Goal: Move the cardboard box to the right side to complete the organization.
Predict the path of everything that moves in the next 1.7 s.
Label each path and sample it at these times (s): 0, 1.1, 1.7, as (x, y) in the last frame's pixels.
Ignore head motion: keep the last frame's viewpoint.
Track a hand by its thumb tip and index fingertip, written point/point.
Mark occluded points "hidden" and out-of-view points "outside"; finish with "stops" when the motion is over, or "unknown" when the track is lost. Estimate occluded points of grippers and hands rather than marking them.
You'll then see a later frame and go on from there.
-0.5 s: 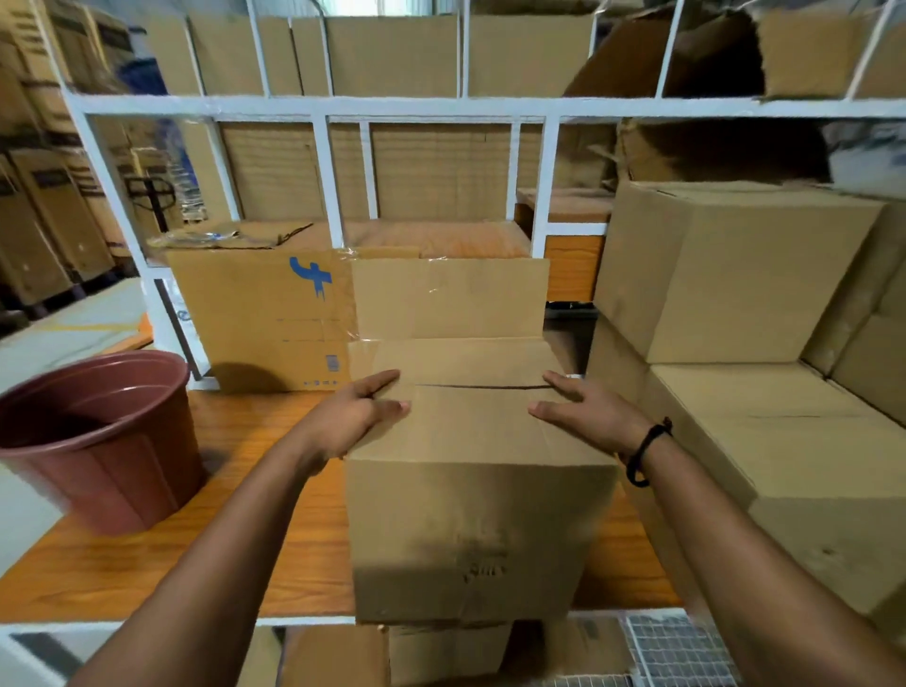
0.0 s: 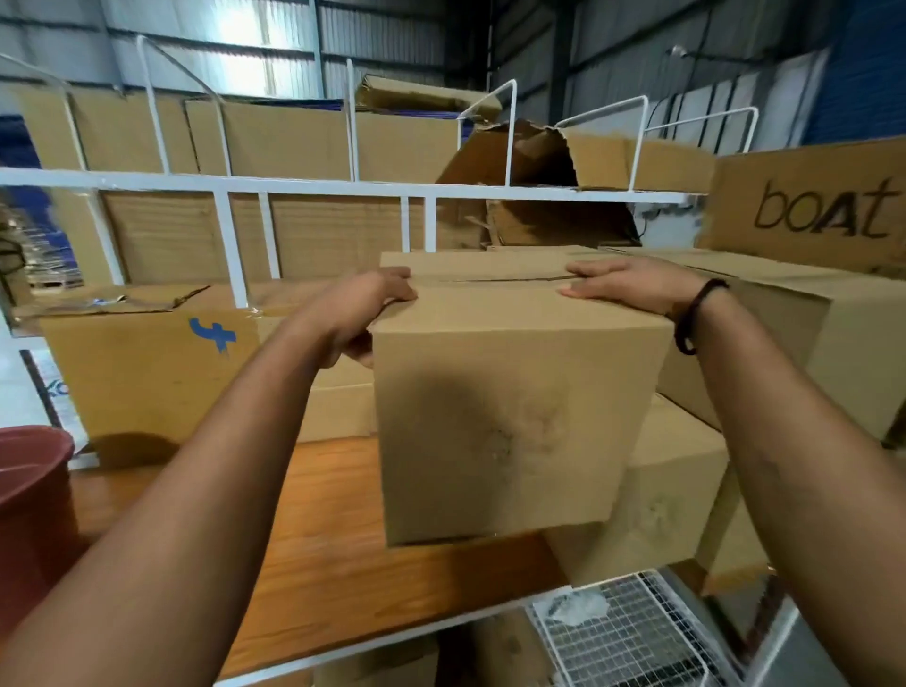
plain brown cardboard box: (512, 397) (693, 360) (693, 355)
left hand: (410, 286)/(414, 267) (627, 282)/(598, 271) (667, 354)/(601, 297)
right hand: (560, 281)/(561, 264) (716, 261)/(706, 251) (696, 323)/(684, 280)

